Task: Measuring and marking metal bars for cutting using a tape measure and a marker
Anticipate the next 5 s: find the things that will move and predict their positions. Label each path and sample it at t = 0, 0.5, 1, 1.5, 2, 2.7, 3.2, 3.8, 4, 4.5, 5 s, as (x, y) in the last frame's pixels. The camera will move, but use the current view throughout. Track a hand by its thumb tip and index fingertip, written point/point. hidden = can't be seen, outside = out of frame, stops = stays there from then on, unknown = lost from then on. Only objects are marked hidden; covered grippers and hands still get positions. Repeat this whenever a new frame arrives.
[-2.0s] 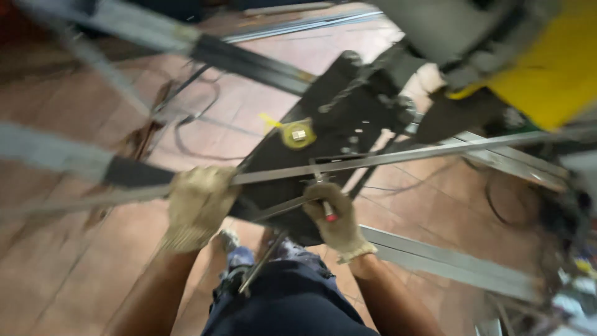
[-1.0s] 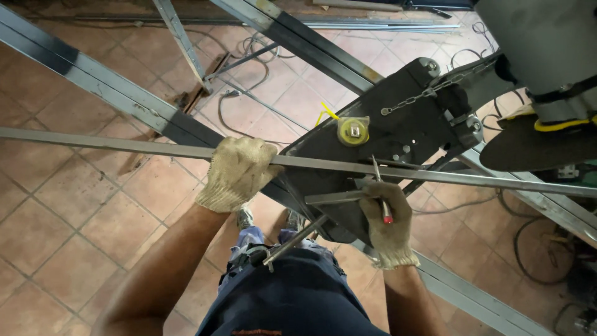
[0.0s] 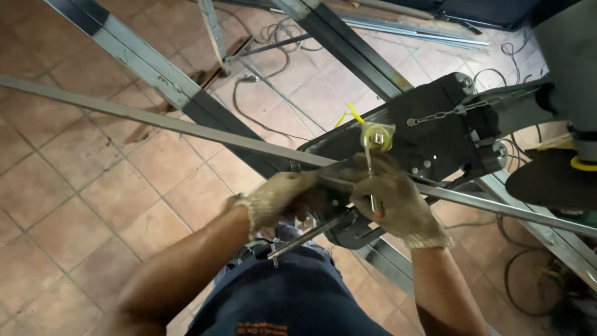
long metal bar: (303, 157) (320, 161) (298, 160) (311, 162) (322, 161) (355, 176) (364, 176) (338, 175) (331, 170) (311, 165) (347, 173)
metal triangle square: (343, 175) (355, 152) (344, 153) (373, 151) (413, 221) (506, 252) (500, 237) (465, 243) (418, 215) (332, 148) (328, 159)
red-capped metal scriber pen: (371, 179) (360, 154) (353, 146) (389, 160) (443, 192) (521, 238) (520, 232) (500, 253) (432, 260) (322, 157) (387, 181)
left hand: (316, 177)/(317, 192) (312, 168)/(307, 169) (271, 154)/(270, 154) (281, 145)/(281, 150) (276, 145)/(281, 146) (299, 172)/(293, 154) (307, 182)/(306, 168) (303, 174)/(309, 154) (306, 167)/(310, 151) (311, 187)/(308, 169) (306, 182)/(302, 167)
right hand: (348, 198)/(350, 196) (349, 183)/(341, 174) (340, 185)/(338, 170) (356, 180)/(367, 181) (419, 240)/(426, 247) (523, 259)/(523, 249) (515, 245)/(521, 239) (467, 272)/(500, 273) (401, 238)/(411, 246) (316, 183)/(316, 175) (363, 191)/(369, 175)

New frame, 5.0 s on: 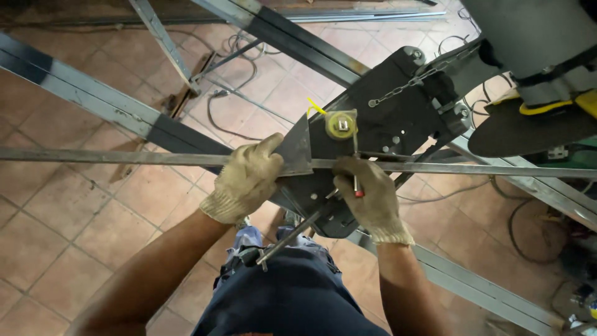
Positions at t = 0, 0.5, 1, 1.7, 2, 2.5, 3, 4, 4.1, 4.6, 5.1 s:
long metal bar: (319, 163) (324, 163) (321, 164) (315, 162) (304, 160) (307, 161) (298, 161) (321, 160) (322, 162) (312, 166) (298, 163)
metal triangle square: (297, 154) (298, 149) (300, 149) (299, 148) (283, 144) (311, 153) (374, 181) (513, 202) (505, 203) (491, 191) (440, 211)
red-capped metal scriber pen: (356, 163) (349, 165) (358, 172) (344, 156) (332, 154) (343, 144) (409, 158) (522, 177) (518, 180) (502, 174) (477, 201)
left hand: (280, 180)/(273, 167) (280, 177)/(275, 166) (272, 163)/(289, 146) (273, 155)/(284, 151) (255, 156)/(269, 145) (291, 164)/(292, 148) (252, 170)/(245, 160) (251, 163)/(257, 133) (253, 159)/(255, 143) (274, 177)/(257, 159) (267, 165)/(257, 158)
right hand: (336, 177)/(338, 161) (328, 182)/(333, 164) (345, 181)/(339, 168) (320, 181)/(324, 161) (315, 184)/(314, 161) (314, 165)/(322, 137) (402, 161)/(402, 154) (519, 195)/(524, 188) (515, 195)/(523, 188) (491, 182)/(507, 175) (468, 200)/(483, 193)

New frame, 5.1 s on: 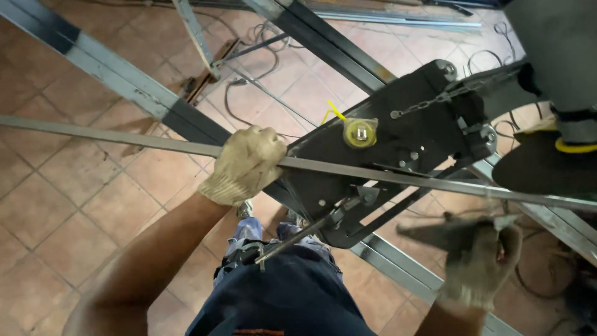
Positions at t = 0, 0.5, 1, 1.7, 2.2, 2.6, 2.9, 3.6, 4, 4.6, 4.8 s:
long metal bar: (312, 165) (284, 155) (302, 165) (297, 159) (290, 158) (294, 159) (296, 158) (284, 160) (284, 160) (266, 153) (263, 151)
metal triangle square: (452, 233) (338, 164) (273, 163) (267, 174) (252, 173) (244, 172) (246, 172) (302, 173) (311, 166) (310, 166) (304, 168)
red-capped metal scriber pen: (494, 229) (393, 162) (413, 147) (333, 145) (324, 145) (329, 145) (339, 146) (355, 147) (341, 146) (332, 134) (330, 135)
left hand: (281, 163)/(272, 154) (272, 166)/(263, 151) (271, 150)/(271, 139) (269, 159)/(253, 138) (254, 141)/(249, 141) (265, 144)/(255, 146) (270, 151)/(261, 147) (293, 177)/(284, 166) (299, 166)/(300, 168) (259, 146)/(256, 146) (248, 160)/(242, 151)
right hand: (485, 226)/(502, 222) (356, 150)/(369, 135) (372, 154)/(388, 145) (319, 171)/(320, 157) (309, 172)/(311, 160) (317, 173)/(316, 159) (323, 175)/(324, 159) (329, 172)/(338, 157) (321, 146)/(325, 139) (321, 151)/(315, 142) (318, 155)/(311, 144)

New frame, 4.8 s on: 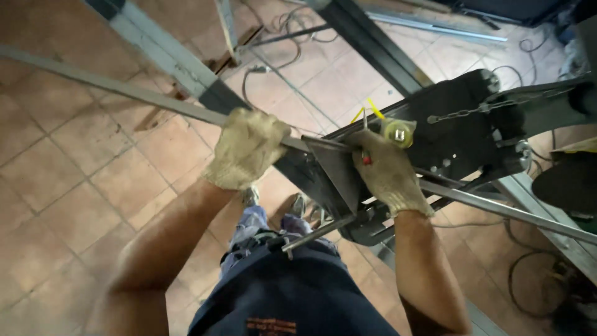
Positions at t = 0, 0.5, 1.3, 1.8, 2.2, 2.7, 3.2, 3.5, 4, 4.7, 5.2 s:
long metal bar: (298, 145) (305, 151) (290, 144) (287, 138) (281, 138) (285, 135) (278, 138) (286, 140) (284, 136) (279, 136) (279, 136)
metal triangle square: (336, 166) (351, 141) (334, 142) (334, 135) (339, 140) (340, 135) (340, 151) (339, 143) (340, 141) (338, 147) (339, 148)
red-capped metal scriber pen: (366, 136) (391, 148) (363, 141) (354, 136) (364, 142) (355, 133) (288, 105) (354, 113) (362, 146) (369, 159) (369, 160)
left hand: (278, 152)/(275, 142) (279, 154)/(270, 139) (324, 155)/(324, 168) (317, 144)/(303, 138) (311, 156)/(306, 144) (316, 152)/(308, 141) (320, 153)/(303, 145) (319, 153)/(308, 142) (316, 156)/(307, 144) (315, 162)/(309, 145) (316, 163)/(310, 145)
right hand: (352, 155)/(346, 142) (349, 150)/(359, 137) (342, 169)/(346, 153) (337, 168)/(347, 166) (335, 173)/(345, 165) (330, 142)/(313, 144) (277, 128)/(272, 112) (321, 163)/(331, 145) (341, 168)/(346, 163) (344, 175)/(351, 177) (345, 177)/(351, 177)

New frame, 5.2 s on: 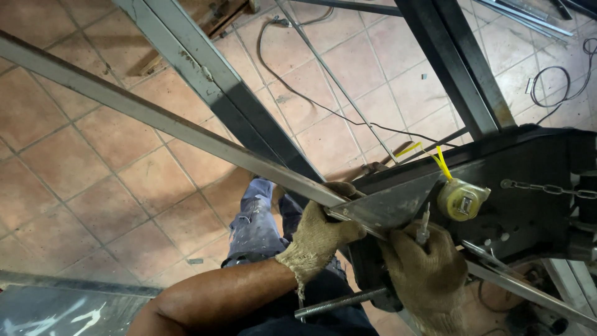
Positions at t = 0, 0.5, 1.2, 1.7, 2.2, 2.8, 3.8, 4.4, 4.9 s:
red-capped metal scriber pen: (424, 226) (425, 224) (425, 228) (424, 226) (425, 226) (498, 276) (393, 187) (399, 182) (404, 197)
right hand: (387, 237)/(395, 241) (387, 236)/(397, 236) (391, 234)/(399, 240) (390, 234)/(396, 237) (391, 231)/(397, 238) (500, 267)/(468, 255) (379, 174)/(380, 182) (388, 169)/(388, 183) (391, 210)/(385, 195)

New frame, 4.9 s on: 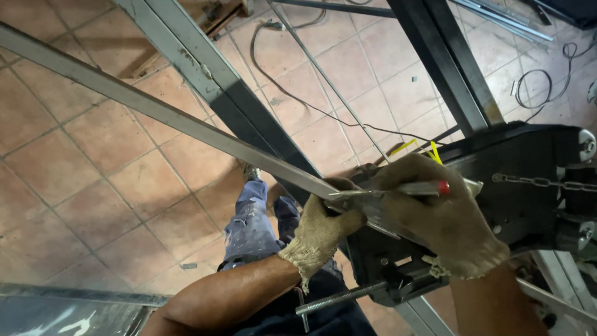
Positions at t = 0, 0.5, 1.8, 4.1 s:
long metal bar: (322, 189) (322, 190) (321, 189) (428, 250)
left hand: (362, 218)/(353, 190) (362, 218)/(353, 192) (360, 221)/(353, 191) (361, 253)/(353, 228)
right hand: (384, 203)/(379, 189) (377, 173)/(382, 184) (371, 174)/(378, 185) unknown

